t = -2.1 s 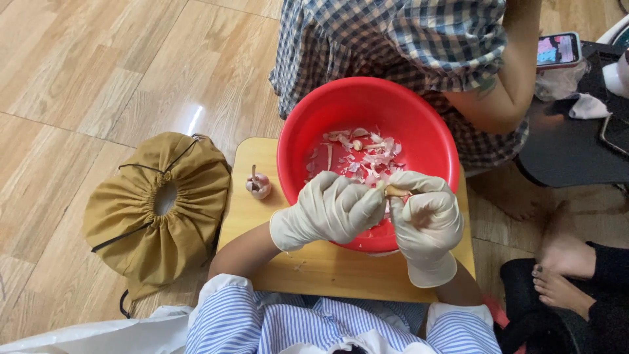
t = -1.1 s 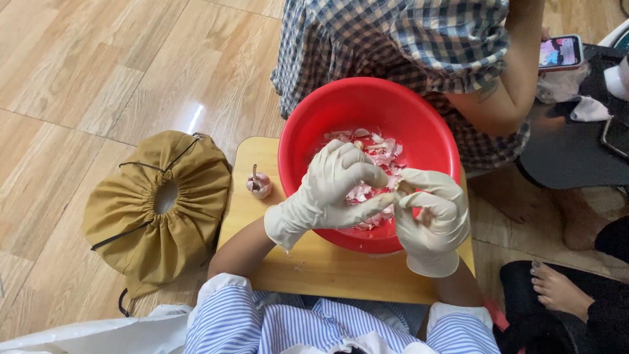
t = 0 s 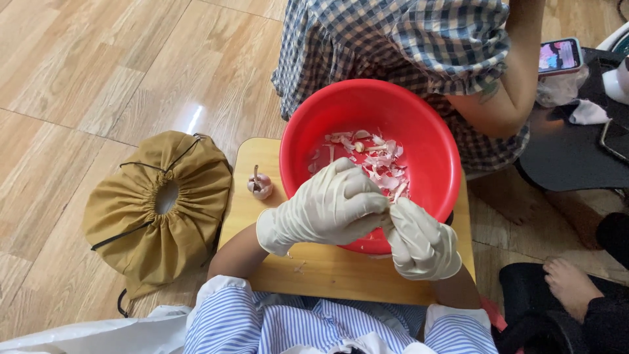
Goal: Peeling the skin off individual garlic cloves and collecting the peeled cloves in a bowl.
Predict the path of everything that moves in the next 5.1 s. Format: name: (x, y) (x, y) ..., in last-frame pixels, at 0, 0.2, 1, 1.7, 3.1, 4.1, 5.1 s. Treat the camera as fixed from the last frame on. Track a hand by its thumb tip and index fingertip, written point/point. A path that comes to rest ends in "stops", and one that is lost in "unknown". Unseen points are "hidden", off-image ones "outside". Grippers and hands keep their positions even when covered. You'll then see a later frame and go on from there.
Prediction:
garlic clove: (390, 202) (390, 206) (388, 207) (390, 207) (372, 211) (369, 202) (384, 200)
left hand: (394, 213)/(387, 205) (389, 218)/(384, 204) (396, 222)/(378, 213) (396, 213)/(381, 209) (362, 196)/(365, 214) (356, 210)/(366, 212) (388, 207)/(376, 204)
right hand: (382, 206)/(389, 214) (379, 206)/(386, 213) (417, 214)/(425, 219) (368, 222)/(385, 229) (364, 227)/(375, 237) (375, 207)/(368, 212) (379, 207)/(372, 210)

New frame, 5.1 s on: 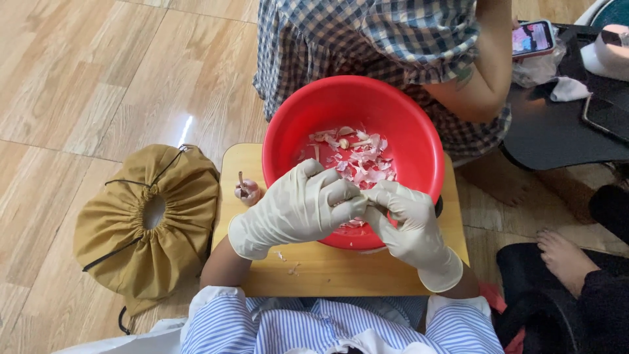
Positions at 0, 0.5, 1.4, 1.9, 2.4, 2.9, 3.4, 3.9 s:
garlic clove: (365, 197) (365, 196) (375, 188) (372, 186) (375, 183) (375, 186) hidden hidden
left hand: (368, 204)/(356, 201) (369, 206)/(356, 201) (371, 198)/(366, 190) (371, 195)/(363, 191) (379, 190)/(368, 186) (369, 189)/(367, 183) (367, 184)/(367, 186) (375, 197)/(365, 189)
right hand: (362, 204)/(355, 207) (363, 202)/(357, 210) (369, 193)/(362, 202) (372, 188)/(363, 204) (373, 188)/(367, 203) (379, 185)/(367, 202) (372, 189)/(367, 196) (369, 196)/(364, 199)

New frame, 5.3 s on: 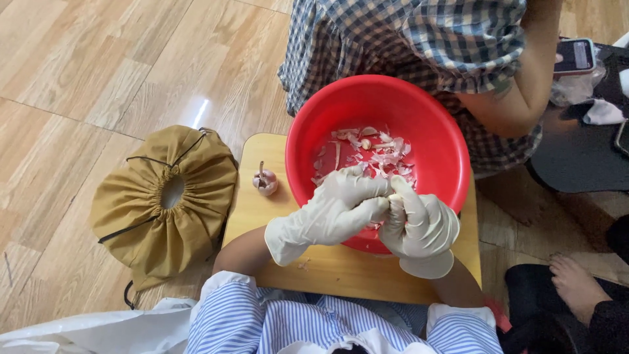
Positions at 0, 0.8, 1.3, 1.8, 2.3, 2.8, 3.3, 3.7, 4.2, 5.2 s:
garlic clove: (394, 198) (396, 201) (397, 204) (391, 205) (405, 206) (406, 211) (408, 215) (410, 218) (404, 220) hidden
left hand: (386, 205)/(381, 216) (375, 197)/(371, 211) (391, 205)/(380, 210) (380, 193)/(373, 214) (392, 206)/(387, 216) (401, 208)/(393, 206) (402, 214)/(393, 208) (397, 226)/(402, 220) (399, 221)/(402, 208) (408, 215)/(401, 208)
right hand: (394, 200)/(397, 178) (391, 193)/(390, 186) (395, 200)/(395, 193) (392, 208)/(384, 199) (402, 212)/(394, 204) (399, 210)/(394, 205) (401, 212)/(392, 215) (411, 224)/(398, 228) (412, 214)/(396, 216) (405, 183)/(395, 216)

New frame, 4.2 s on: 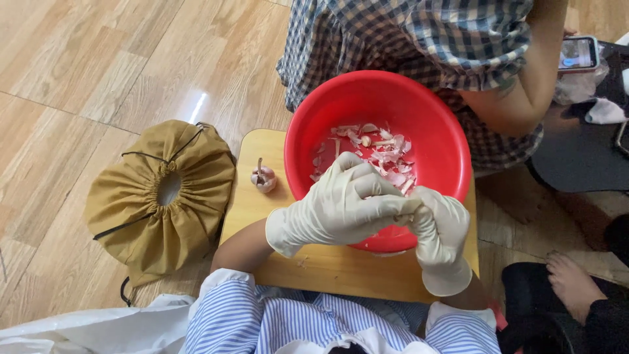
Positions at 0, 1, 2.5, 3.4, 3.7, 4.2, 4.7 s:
garlic clove: (406, 216) hidden hidden hidden hidden hidden (393, 196)
left hand: (403, 217)/(405, 204) (410, 211)/(403, 204) (407, 211)/(400, 196) (400, 209)/(404, 191) (392, 200)/(401, 184) (392, 173)/(387, 169) (395, 201)/(384, 193)
right hand: (414, 210)/(397, 213) (406, 180)/(396, 212) (392, 173)/(401, 219) (391, 186)/(401, 214) (396, 182)/(386, 204) (382, 180)/(394, 169) (397, 197)/(384, 205)

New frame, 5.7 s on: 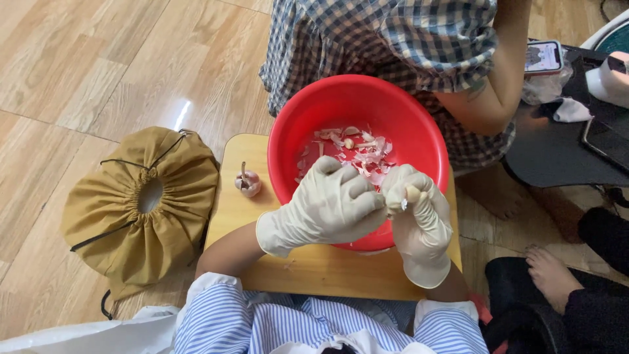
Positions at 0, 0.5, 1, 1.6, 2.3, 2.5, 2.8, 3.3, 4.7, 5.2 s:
garlic clove: (413, 194) (394, 192) (399, 188) (396, 196) (391, 200) (394, 201) (391, 198) (390, 199) (394, 189) (411, 180)
left hand: (388, 199)/(372, 201) (383, 190)/(380, 189) (383, 201)/(366, 201) (390, 200)/(389, 190) (390, 212)/(380, 202) (391, 214)/(385, 199) (391, 211)/(384, 195) (394, 207)/(380, 196) (386, 191)/(383, 182) (389, 201)/(386, 198)
right hand: (418, 187)/(395, 206) (406, 180)/(391, 192) (404, 176)/(389, 185) (423, 209)/(408, 211) (395, 205)/(375, 201) (394, 213)/(375, 206) (393, 213)/(377, 208) (392, 207)/(377, 206) (394, 199)/(377, 203) (416, 178)/(400, 183)

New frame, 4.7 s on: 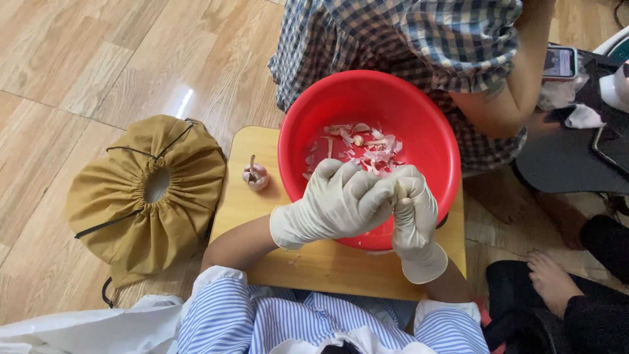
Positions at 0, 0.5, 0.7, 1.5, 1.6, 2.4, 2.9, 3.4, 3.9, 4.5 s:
garlic clove: (401, 189) (418, 181) (422, 176) (396, 178) (396, 178) (399, 171) (401, 167) (397, 161) (396, 167) (391, 168)
left hand: (393, 191)/(390, 181) (396, 201)/(393, 198) (392, 208)/(382, 208) (385, 177)/(388, 170) (384, 176)/(390, 172) (384, 174)/(380, 179) (384, 171)/(384, 173) (399, 175)/(394, 165) (396, 184)/(386, 171) (391, 177)/(377, 167)
right hand: (401, 199)/(382, 203) (425, 178)/(406, 183) (434, 170)/(413, 174) (396, 183)/(383, 169) (395, 182)/(382, 164) (394, 178)/(382, 182) (415, 159)/(394, 162) (396, 168)/(391, 168) (392, 175)/(383, 188) (394, 169)/(383, 185)

